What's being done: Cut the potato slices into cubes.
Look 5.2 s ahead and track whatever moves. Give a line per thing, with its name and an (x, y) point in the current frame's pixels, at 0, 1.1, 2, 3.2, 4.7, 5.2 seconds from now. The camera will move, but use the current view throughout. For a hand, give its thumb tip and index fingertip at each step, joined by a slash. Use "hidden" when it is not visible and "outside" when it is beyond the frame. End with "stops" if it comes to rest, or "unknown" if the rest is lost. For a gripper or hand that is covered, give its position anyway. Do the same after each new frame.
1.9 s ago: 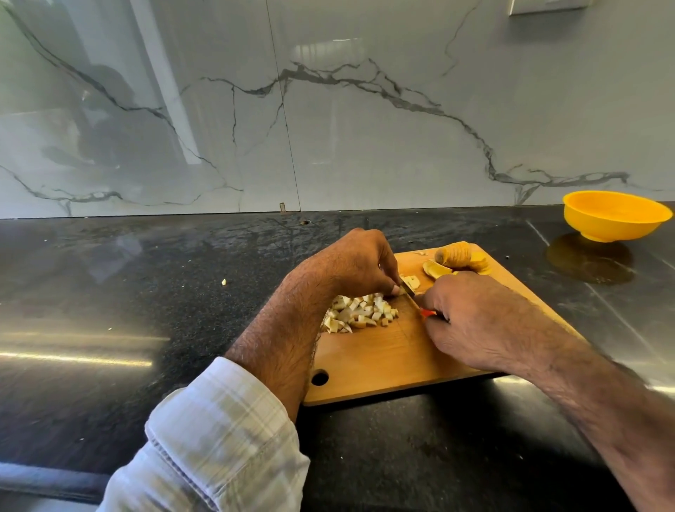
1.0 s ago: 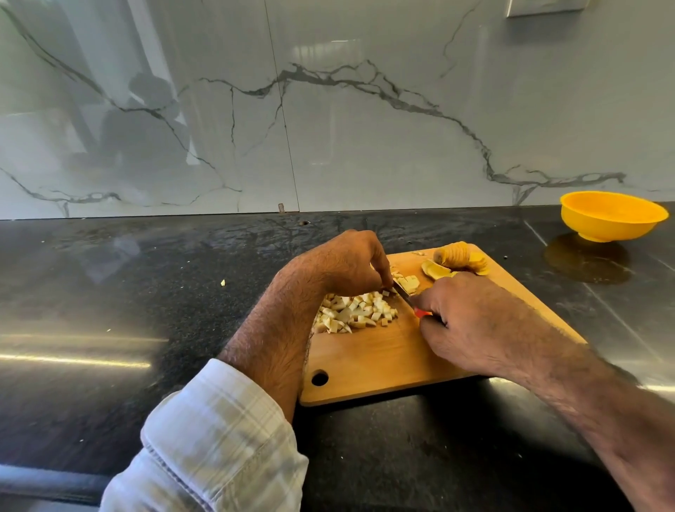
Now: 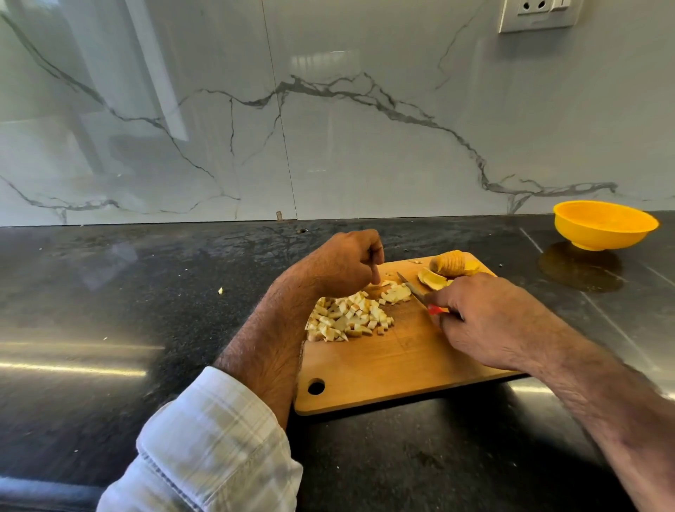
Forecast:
small knife with red handle: (431, 307) (466, 263) (470, 260) (436, 305) (423, 304) (416, 303)
round potato slice: (432, 278) (432, 278) (439, 270) (400, 287) stops
left hand: (360, 271)/(378, 262) (421, 280)/(420, 261) (420, 284)/(438, 266) (396, 283)/(395, 274) (393, 287)/(395, 283) (392, 288)/(396, 284)
right hand: (434, 310)/(424, 308) (464, 261)/(462, 254) (467, 253)/(466, 249) (434, 314)/(433, 293) (417, 310)/(413, 303) (411, 312)/(412, 305)

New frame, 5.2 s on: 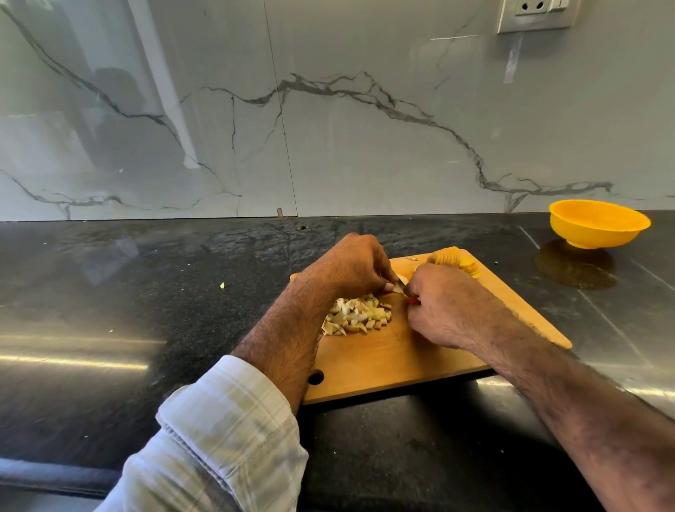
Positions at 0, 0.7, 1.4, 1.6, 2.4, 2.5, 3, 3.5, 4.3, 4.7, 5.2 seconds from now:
small knife with red handle: (412, 299) (414, 309) (413, 297) (411, 305) (401, 300) (411, 295) (437, 301) (440, 297) (439, 301) (434, 303) (432, 303)
left hand: (389, 285)/(393, 280) (383, 286)/(388, 282) (369, 279)/(383, 278) (367, 276)/(384, 278) (369, 277)/(389, 281) (378, 276)/(386, 274) (382, 284)/(408, 262) (391, 286)/(401, 259) (406, 288)/(394, 276) (401, 288)/(400, 281) (401, 289)/(401, 283)
right hand: (407, 307)/(408, 300) (415, 313)/(405, 305) (405, 303)/(399, 286) (405, 309)/(398, 299) (396, 303)/(393, 298) (406, 299)/(403, 297) (434, 304)/(423, 288) (441, 302)/(422, 280) (438, 304)/(434, 292) (431, 307)/(416, 290) (429, 309)/(423, 295)

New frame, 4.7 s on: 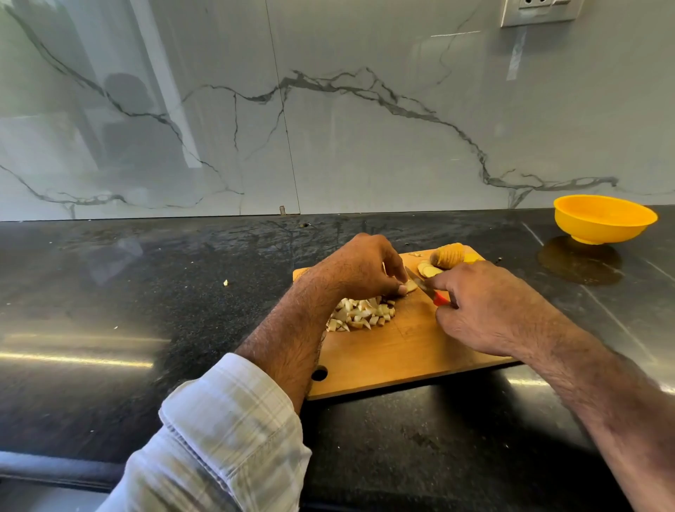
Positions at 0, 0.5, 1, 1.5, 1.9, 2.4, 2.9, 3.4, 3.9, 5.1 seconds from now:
small knife with red handle: (438, 299) (435, 299) (426, 302) (425, 307) (417, 302) (420, 303) (411, 299) (416, 305) (409, 297) (438, 285)
left hand: (405, 284)/(403, 277) (405, 285)/(404, 279) (403, 286)/(404, 281) (400, 286)/(404, 281) (398, 287)/(403, 282) (390, 286)/(394, 279) (389, 287)/(395, 282) (373, 278)/(394, 283) (372, 274)/(395, 281) (385, 252)/(391, 244)
right hand: (435, 302)/(420, 286) (433, 305)/(427, 291) (423, 312)/(420, 304) (416, 312)/(416, 310) (409, 308)/(412, 301) (413, 303)/(407, 295) (402, 302)/(402, 292) (408, 306)/(400, 291) (404, 298)/(400, 291) (435, 287)/(428, 275)

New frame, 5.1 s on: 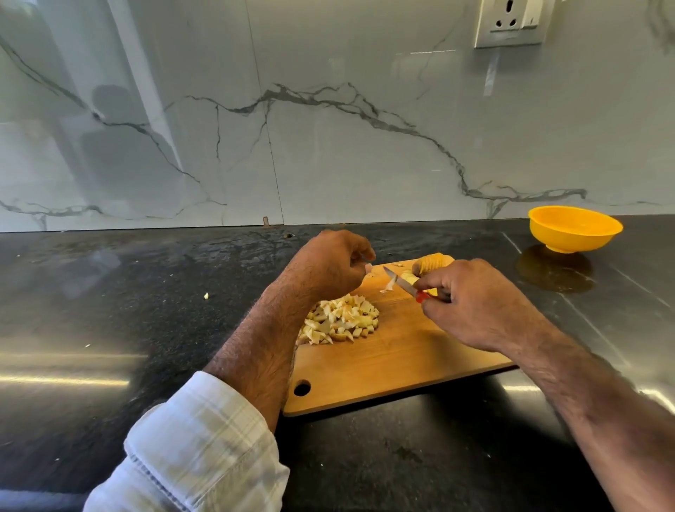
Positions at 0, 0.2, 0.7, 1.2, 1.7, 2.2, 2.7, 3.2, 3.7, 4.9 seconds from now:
small knife with red handle: (420, 296) (441, 278) (453, 269) (447, 268) (446, 269) (431, 269) (403, 305) (418, 301) (426, 303) (415, 312)
round potato slice: (410, 280) (410, 280) (417, 281) (408, 284) (408, 274) (364, 238) (347, 224) (356, 235) (383, 285) (391, 292)
left hand: (368, 263)/(374, 255) (391, 282)/(397, 277) (400, 297)/(417, 288) (383, 273)/(388, 270) (415, 292)/(408, 272) (358, 243)/(359, 238) (338, 230)/(337, 226) (346, 238)/(345, 226) (374, 275)/(385, 266) (387, 294)/(393, 287)
right hand: (417, 298)/(410, 285) (441, 279)/(431, 264) (451, 265)/(449, 255) (444, 265)/(442, 252) (444, 264)/(443, 252) (432, 267)/(424, 255) (404, 312)/(402, 291) (423, 311)/(439, 312) (425, 309)/(426, 308) (410, 322)/(405, 308)

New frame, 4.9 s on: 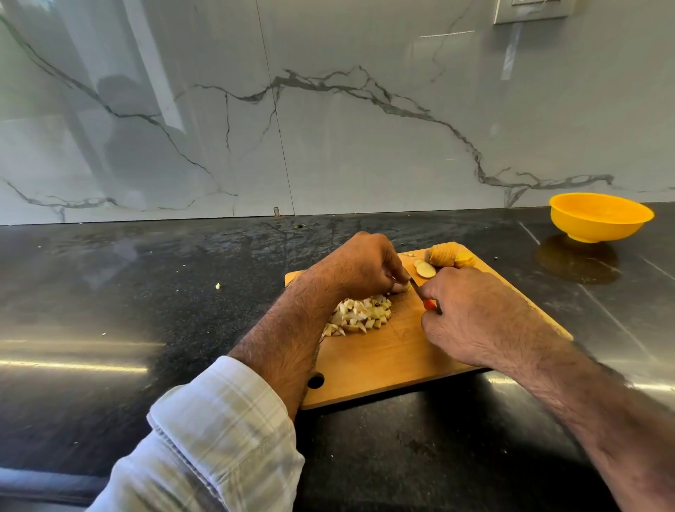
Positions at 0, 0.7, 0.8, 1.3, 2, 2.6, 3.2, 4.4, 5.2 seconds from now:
small knife with red handle: (428, 303) (419, 296) (420, 300) (419, 303) (416, 306) (415, 303) (407, 307) (448, 291) (446, 295)
left hand: (399, 285)/(405, 278) (398, 285)/(401, 277) (397, 284)/(401, 277) (398, 284)/(400, 279) (393, 283)/(395, 278) (384, 286)/(392, 284) (385, 286)/(392, 282) (403, 284)/(408, 264) (409, 288)/(399, 273)
right hand: (423, 313)/(418, 299) (414, 301)/(414, 306) (414, 304)/(410, 295) (413, 310)/(416, 307) (408, 308)/(406, 301) (408, 302)/(404, 299) (400, 310)/(396, 291) (443, 298)/(430, 277) (439, 297)/(429, 277)

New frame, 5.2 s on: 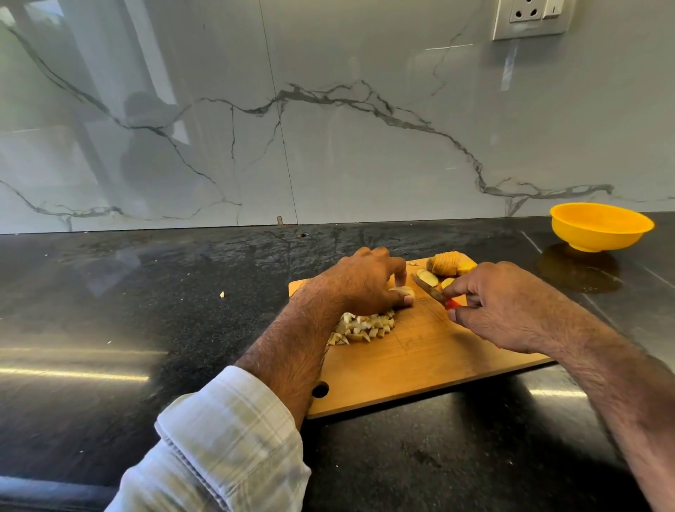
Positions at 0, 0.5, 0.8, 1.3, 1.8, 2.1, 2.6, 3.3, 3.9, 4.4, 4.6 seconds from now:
small knife with red handle: (449, 304) (437, 312) (440, 302) (436, 313) (432, 313) (427, 319) (426, 312) (426, 307) (414, 313) (435, 311) (420, 314)
round potato slice: (404, 292) (401, 294) (402, 294) (402, 293) (408, 295) (408, 296) (403, 295) (401, 294) (402, 293) (401, 294) (390, 304)
left hand: (413, 297)/(402, 282) (402, 297)/(390, 287) (398, 295)/(393, 282) (388, 292)/(393, 281) (406, 291)/(399, 283) (406, 292)/(401, 287) (398, 293)/(394, 286) (387, 292)/(390, 285) (390, 292)/(390, 288) (377, 257)/(372, 259) (371, 245)/(365, 250)
right hand: (442, 306)/(432, 286) (432, 314)/(423, 302) (438, 305)/(434, 301) (426, 319)/(425, 310) (429, 318)/(422, 309) (425, 327)/(421, 315) (423, 314)/(424, 318) (423, 309)/(421, 309) (409, 317)/(403, 307) (432, 315)/(422, 313) (419, 317)/(401, 305)

